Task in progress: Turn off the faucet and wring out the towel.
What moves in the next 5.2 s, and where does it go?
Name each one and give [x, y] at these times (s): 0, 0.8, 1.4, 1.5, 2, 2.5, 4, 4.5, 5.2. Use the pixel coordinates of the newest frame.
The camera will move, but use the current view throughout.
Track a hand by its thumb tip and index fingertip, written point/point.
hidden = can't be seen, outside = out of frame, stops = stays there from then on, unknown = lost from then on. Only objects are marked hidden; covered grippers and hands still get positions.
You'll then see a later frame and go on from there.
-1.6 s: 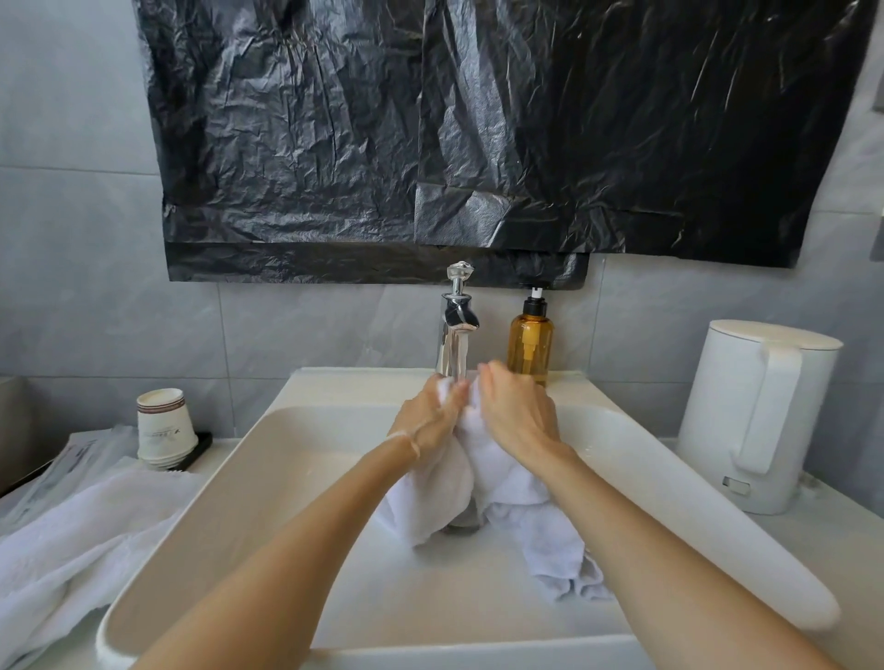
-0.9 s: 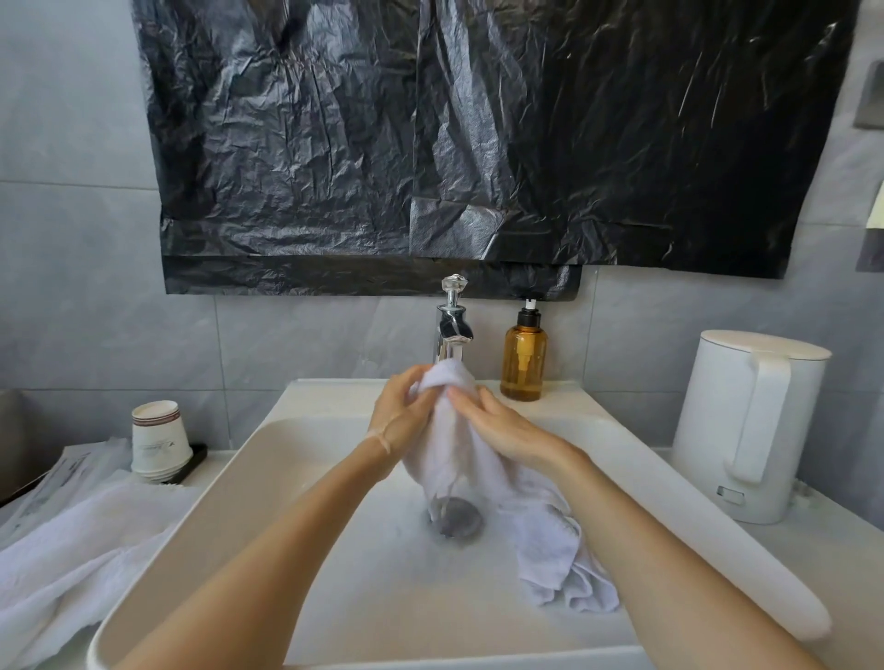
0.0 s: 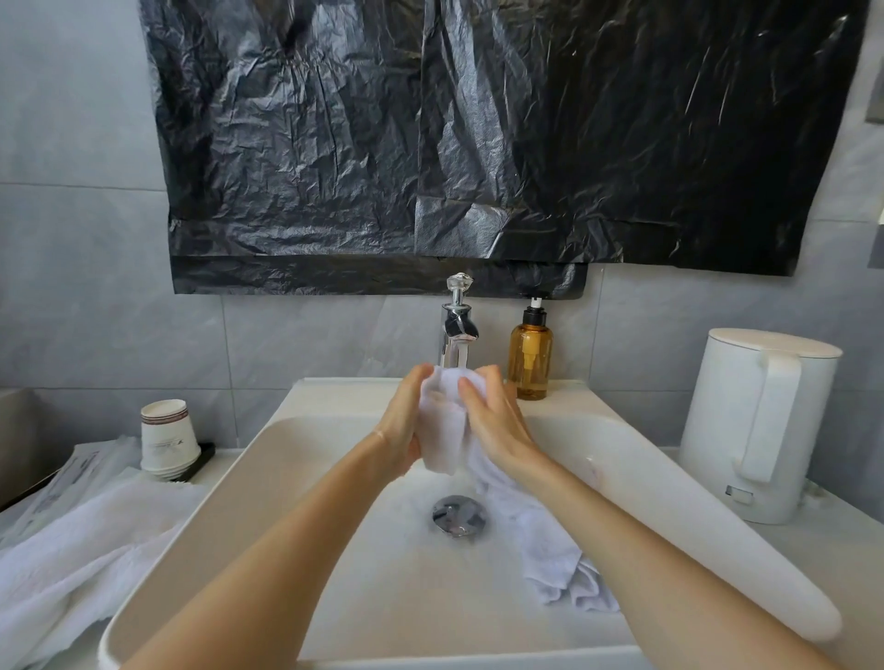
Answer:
wet white towel: [497, 486] [513, 484] [502, 481] [502, 487] [512, 511] [520, 516] [512, 472] [511, 469] [507, 465]
left hand: [430, 370]/[460, 392] [454, 389]/[444, 394] [449, 360]/[449, 358] [450, 362]/[458, 359] [458, 370]/[463, 378] [439, 379]/[453, 399] [434, 389]/[431, 357] [452, 415]/[444, 411] [428, 444]/[436, 374]
right hand: [462, 381]/[466, 389] [497, 366]/[495, 386] [464, 364]/[458, 387] [469, 370]/[466, 378] [473, 380]/[474, 398] [471, 385]/[469, 394] [492, 365]/[481, 377] [487, 359]/[477, 371] [478, 379]/[472, 382]

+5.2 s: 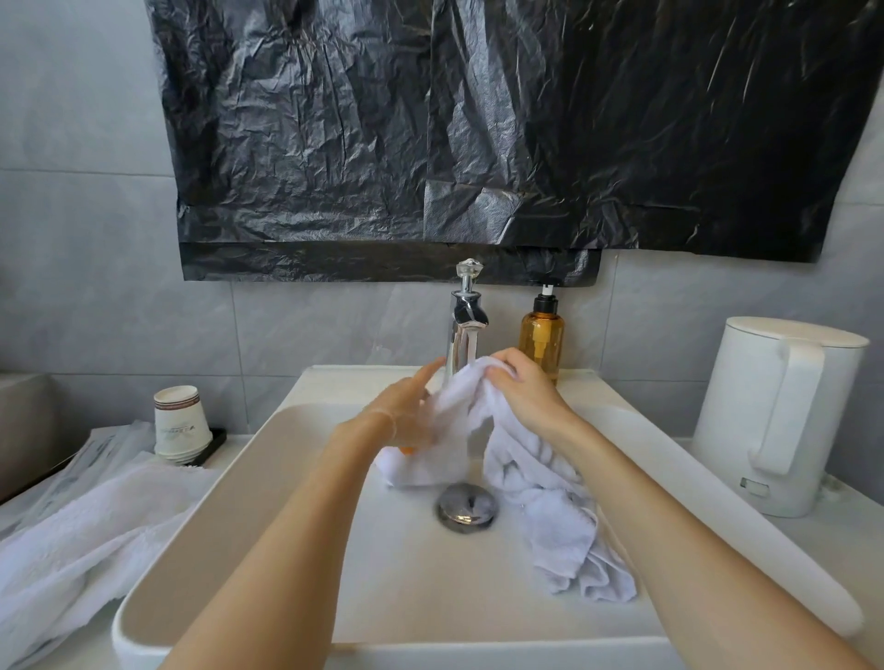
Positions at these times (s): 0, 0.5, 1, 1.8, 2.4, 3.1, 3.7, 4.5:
wet white towel: [517, 453] [518, 455] [500, 479] [503, 482] [506, 449] [525, 484] [510, 443] [495, 472]
left hand: [437, 432]/[445, 362] [483, 395]/[483, 360] [461, 356]/[463, 382] [418, 344]/[427, 372] [478, 337]/[501, 362] [459, 381]/[453, 396] [437, 366]/[422, 405] [456, 372]/[466, 382]
right hand: [487, 367]/[481, 369] [519, 359]/[521, 339] [477, 361]/[474, 380] [444, 435]/[461, 430] [494, 356]/[491, 346] [474, 392]/[476, 399] [482, 398]/[503, 366] [461, 365]/[468, 379]

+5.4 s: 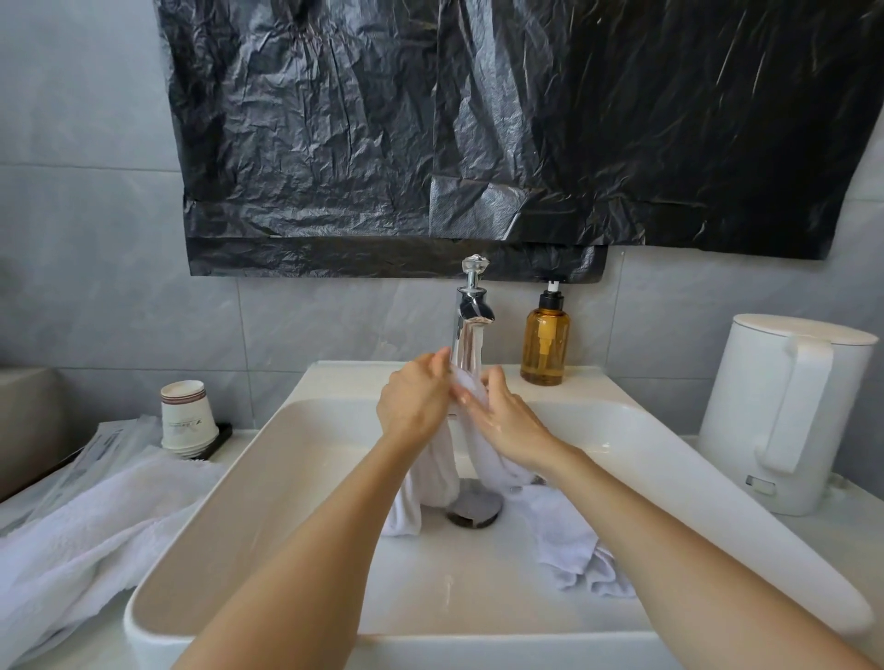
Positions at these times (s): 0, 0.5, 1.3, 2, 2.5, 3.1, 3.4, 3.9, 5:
wet white towel: [495, 467] [510, 434] [499, 486] [520, 473] [509, 474] [510, 465] [507, 484] [506, 473] [481, 445]
left hand: [440, 345]/[443, 371] [415, 372]/[417, 391] [450, 358]/[464, 386] [502, 401]/[481, 354] [463, 380]/[451, 385] [456, 358]/[461, 357] [467, 355]/[462, 386] [438, 349]/[441, 380] [473, 357]/[458, 369]
right hand: [450, 382]/[471, 388] [499, 376]/[494, 365] [468, 358]/[469, 382] [490, 351]/[496, 367] [447, 374]/[452, 363] [500, 353]/[489, 364] [484, 353]/[475, 387] [460, 380]/[459, 383] [474, 386]/[472, 377]

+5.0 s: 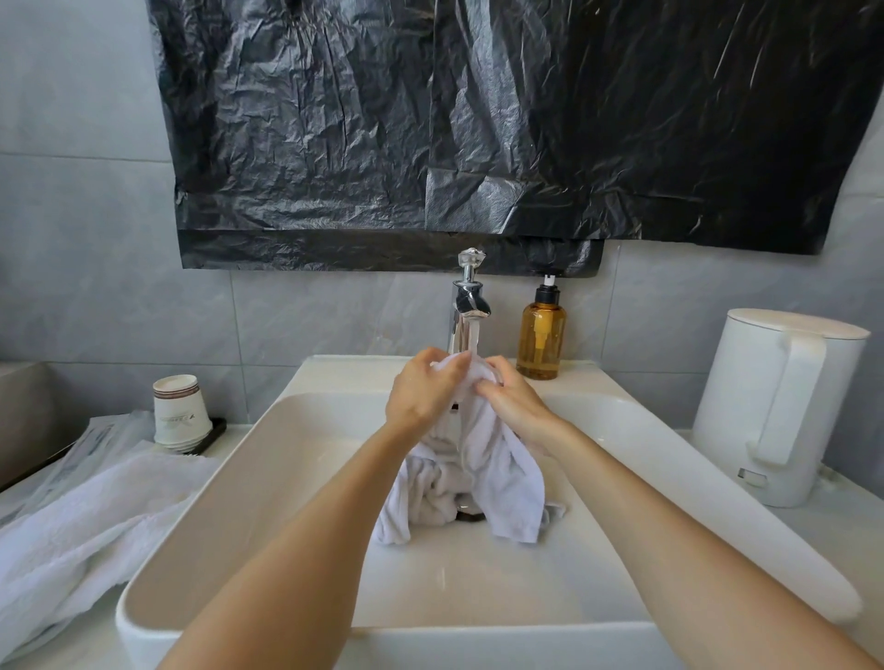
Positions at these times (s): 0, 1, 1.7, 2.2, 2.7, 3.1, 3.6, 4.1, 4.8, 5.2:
wet white towel: [478, 439] [507, 453] [450, 365] [482, 432] [455, 440] [488, 457] [451, 420] [468, 415] [437, 471] [433, 480]
left hand: [470, 351]/[456, 363] [482, 368]/[462, 389] [386, 371]/[387, 361] [467, 354]/[466, 367] [474, 356]/[475, 376] [452, 370]/[461, 398] [415, 337]/[425, 363] [459, 355]/[459, 385] [456, 357]/[449, 379] [479, 370]/[467, 401]
right hand: [471, 380]/[469, 371] [490, 357]/[491, 388] [511, 342]/[519, 375] [476, 350]/[475, 372] [482, 353]/[471, 369] [477, 360]/[469, 394] [456, 451]/[462, 423] [493, 361]/[505, 341] [480, 360]/[458, 387] [486, 382]/[481, 402]

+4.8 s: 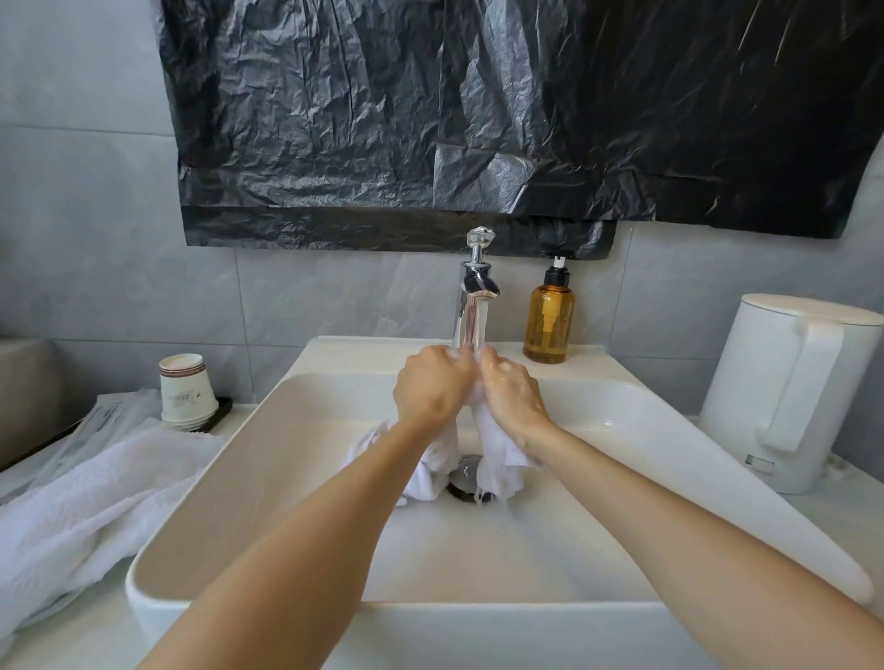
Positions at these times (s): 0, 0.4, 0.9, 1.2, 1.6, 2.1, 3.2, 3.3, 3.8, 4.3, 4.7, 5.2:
wet white towel: [442, 453] [438, 462] [436, 440] [431, 437] [444, 446] [443, 461] [450, 440] [449, 440] [445, 462] [489, 389] [448, 425] [450, 419]
left hand: [462, 339]/[455, 361] [486, 352]/[473, 383] [442, 350]/[435, 378] [431, 352]/[425, 371] [480, 363]/[450, 384] [464, 377]/[454, 402] [475, 377]/[468, 380] [468, 369]/[463, 381] [464, 357]/[473, 372] [508, 450]/[469, 355] [451, 371]/[453, 379] [465, 361]/[465, 365]
right hand: [487, 342]/[464, 369] [493, 365]/[487, 385] [453, 380]/[472, 379] [489, 402]/[487, 390] [476, 361]/[469, 375] [485, 368]/[481, 391] [476, 362]/[488, 379] [466, 360]/[473, 375] [482, 353]/[480, 384] [559, 317]/[545, 344] [510, 384]/[509, 392] [481, 394]/[493, 374]

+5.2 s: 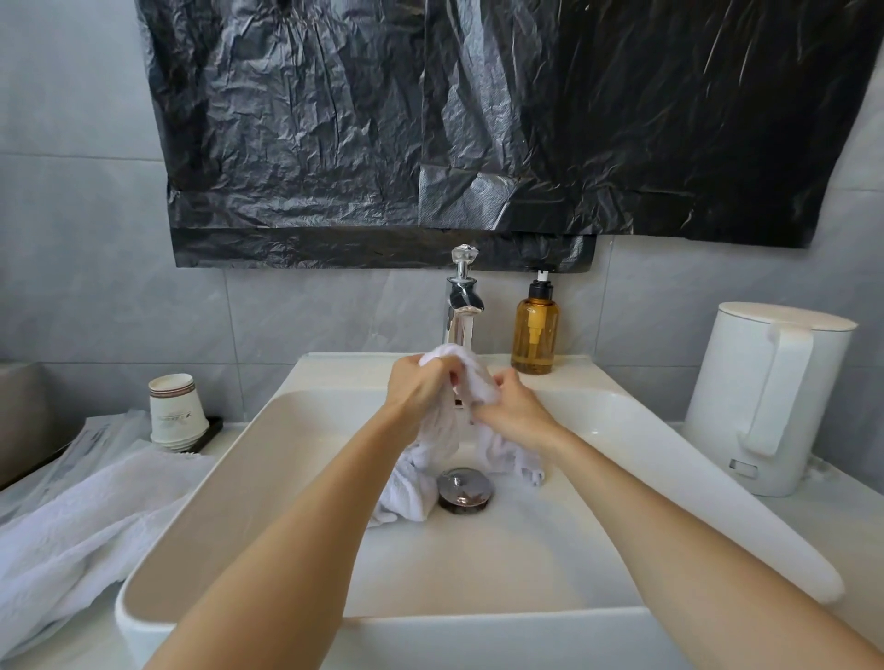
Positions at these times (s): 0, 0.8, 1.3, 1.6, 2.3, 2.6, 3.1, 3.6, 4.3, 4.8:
wet white towel: [439, 431] [458, 448] [439, 467] [458, 441] [446, 436] [438, 455] [447, 453] [467, 404] [463, 391] [439, 419]
left hand: [452, 373]/[453, 378] [459, 365]/[465, 399] [460, 374]/[453, 398] [484, 370]/[457, 388] [446, 352]/[461, 373] [438, 366]/[451, 390] [493, 377]/[462, 383] [452, 408]/[456, 385] [447, 434]/[432, 408] [447, 376]/[457, 372]
right hand: [469, 406]/[481, 386] [478, 349]/[468, 363] [483, 358]/[476, 376] [477, 330]/[467, 366] [470, 355]/[471, 352] [454, 363]/[445, 385] [518, 344]/[513, 377] [548, 373]/[551, 372] [532, 307]/[528, 333] [467, 356]/[456, 368]

